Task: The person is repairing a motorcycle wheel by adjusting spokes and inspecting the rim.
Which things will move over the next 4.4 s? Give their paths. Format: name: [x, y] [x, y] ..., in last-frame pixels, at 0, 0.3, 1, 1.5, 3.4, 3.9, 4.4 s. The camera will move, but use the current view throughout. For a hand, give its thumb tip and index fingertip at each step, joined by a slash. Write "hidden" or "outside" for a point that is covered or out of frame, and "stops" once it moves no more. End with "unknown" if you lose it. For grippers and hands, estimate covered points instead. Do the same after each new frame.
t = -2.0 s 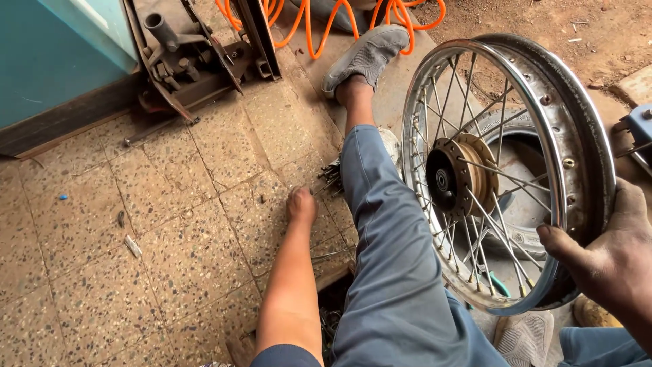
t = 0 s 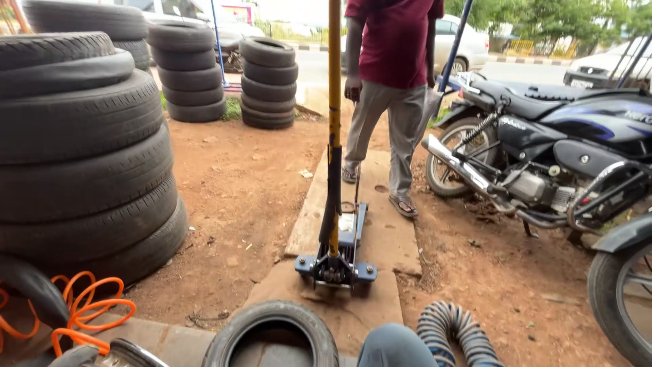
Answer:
metal wheel spoke: hidden outside outside outside hidden hidden [365, 272]
right hand: outside outside outside outside [411, 321]/[413, 321] [401, 309]/[406, 310] [397, 248]/[394, 250]

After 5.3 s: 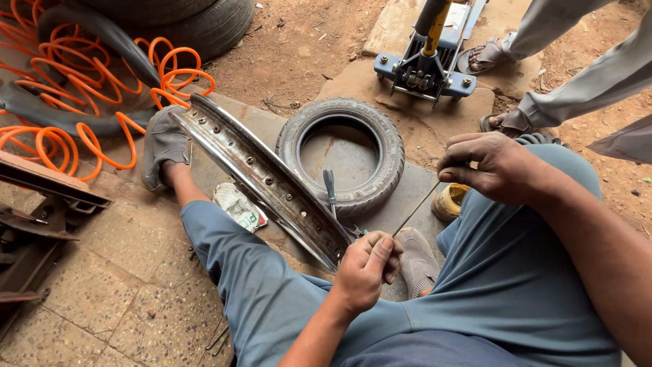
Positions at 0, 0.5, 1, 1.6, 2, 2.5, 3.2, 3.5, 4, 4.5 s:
metal wheel spoke: [418, 208] [414, 214] [416, 218] [413, 218] [415, 217] [417, 222] [385, 227] [352, 210] [325, 200] [321, 203]
left hand: [388, 238]/[397, 254] [398, 247]/[393, 254] [391, 260]/[401, 254] [389, 254]/[396, 253] [392, 253]/[395, 258] [400, 255]/[393, 273] [386, 236]/[392, 241] [351, 204]/[354, 203] [356, 213]/[361, 208] [350, 219]/[357, 215]
right hand: [443, 178]/[441, 172] [438, 185]/[435, 178] [438, 185]/[437, 178] [436, 184]/[436, 175] [436, 187]/[437, 180] [434, 197]/[435, 188] [392, 211]/[389, 194] [394, 237]/[388, 225] [389, 218]/[395, 240] [381, 228]/[382, 245]

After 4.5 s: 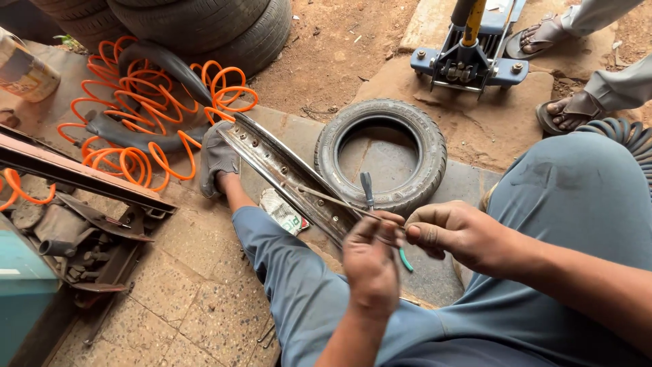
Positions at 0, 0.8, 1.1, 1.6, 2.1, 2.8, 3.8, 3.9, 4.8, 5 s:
metal wheel spoke: [349, 206] [359, 230] [387, 231] [373, 241] [382, 244] [383, 251] [402, 279] [408, 288] [412, 277] [410, 276]
left hand: [379, 221]/[386, 217] [294, 221]/[299, 214] [327, 245]/[329, 238] [318, 243]/[322, 238] [343, 247]/[340, 239] [346, 253]/[348, 251] [355, 243]/[357, 233] [359, 246]/[364, 230] [345, 247]/[356, 235] [354, 244]/[352, 235]
right hand: [409, 231]/[411, 247] [416, 250]/[420, 240] [440, 221]/[445, 212] [430, 247]/[423, 238] [424, 252]/[424, 243] [427, 257]/[428, 248] [415, 304]/[424, 306] [420, 312]/[433, 316] [426, 301]/[436, 305] [423, 301]/[441, 301]

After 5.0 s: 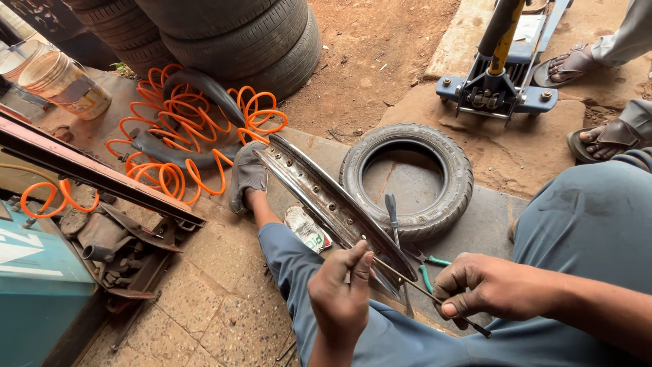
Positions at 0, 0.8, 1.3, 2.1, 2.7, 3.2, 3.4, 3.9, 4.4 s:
metal wheel spoke: [427, 291] [431, 294] [374, 210] [377, 221] [387, 226] [356, 228] [358, 226] [378, 237] [396, 261]
left hand: [370, 257]/[369, 248] [383, 248]/[383, 231] [338, 193]/[341, 191] [351, 194]/[360, 193] [371, 209]/[380, 210] [279, 223]/[294, 228] [297, 223]/[310, 245] [351, 231]/[354, 253] [328, 236]/[336, 254]
right hand: [440, 317]/[459, 318] [440, 318]/[459, 327] [412, 243]/[408, 242] [385, 242]/[397, 236] [384, 233]/[392, 229] [390, 246]/[407, 238] [393, 234]/[405, 228] [372, 242]/[375, 234] [363, 247]/[381, 262]

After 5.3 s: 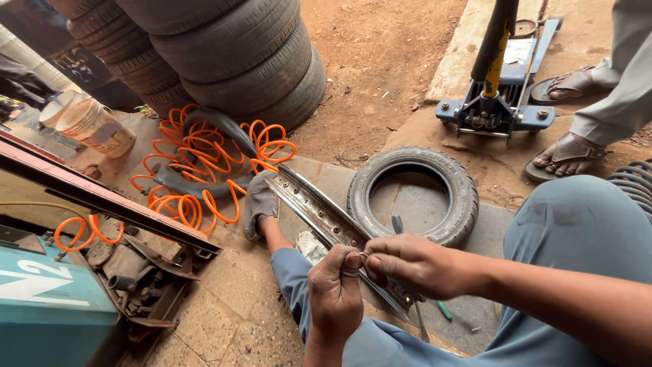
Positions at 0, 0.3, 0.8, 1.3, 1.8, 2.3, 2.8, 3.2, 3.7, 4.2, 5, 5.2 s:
metal wheel spoke: [392, 267] [391, 265] [427, 291] [318, 257] [306, 257] [305, 251] [309, 255] [308, 256] [307, 258] [307, 251] [307, 250] [303, 258]
left hand: [358, 251]/[363, 262] [363, 254]/[370, 268] [363, 250]/[368, 253] [261, 241]/[276, 243] [235, 257]/[253, 260] [287, 254]/[295, 239] [301, 255]/[308, 244] [300, 255]/[309, 245] [299, 254]/[303, 244] [296, 256]/[303, 239] [297, 256]/[299, 237] [298, 254]/[297, 246]
right hand: [370, 261]/[378, 278] [378, 266]/[379, 265] [371, 248]/[381, 273] [374, 263]/[392, 286] [381, 239]/[383, 267] [370, 255]/[374, 273] [372, 261]/[369, 268] [372, 260]/[370, 265] [374, 261]/[370, 265] [375, 258]/[370, 260] stops

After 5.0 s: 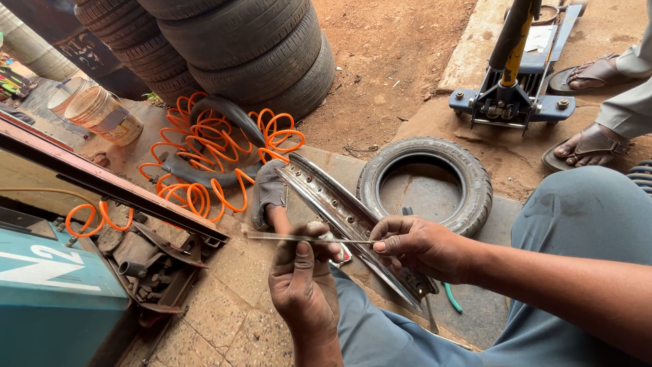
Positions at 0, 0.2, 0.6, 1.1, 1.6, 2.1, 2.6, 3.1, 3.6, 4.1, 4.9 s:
spoked motorcycle wheel rim: [351, 224] [351, 224] [351, 224] [351, 224] [351, 224] [351, 224] [351, 224] [351, 224] [344, 230] [345, 231] [342, 235]
metal wheel spoke: [311, 240] [307, 247] [309, 247] [307, 244] [313, 245] [247, 264] [286, 251] [289, 249] [289, 249] [292, 248] [299, 242]
left hand: [300, 245]/[303, 226] [301, 244]/[301, 235] [302, 244]/[306, 238] [287, 244]/[292, 234] [292, 254]/[299, 242] [245, 253]/[250, 256] [277, 248]/[282, 250] [282, 243]/[284, 248] [283, 241]/[288, 247] [287, 240]/[289, 245] [291, 238]/[300, 236]
right hand: [379, 247]/[373, 244] [378, 249]/[373, 246] [379, 248]/[373, 244] [377, 245]/[373, 242] [380, 242]/[375, 240] [381, 208]/[373, 215] [392, 170]/[380, 169] [332, 155]/[338, 171] [314, 200]/[325, 208] [313, 201]/[325, 205] [309, 206]/[322, 211]

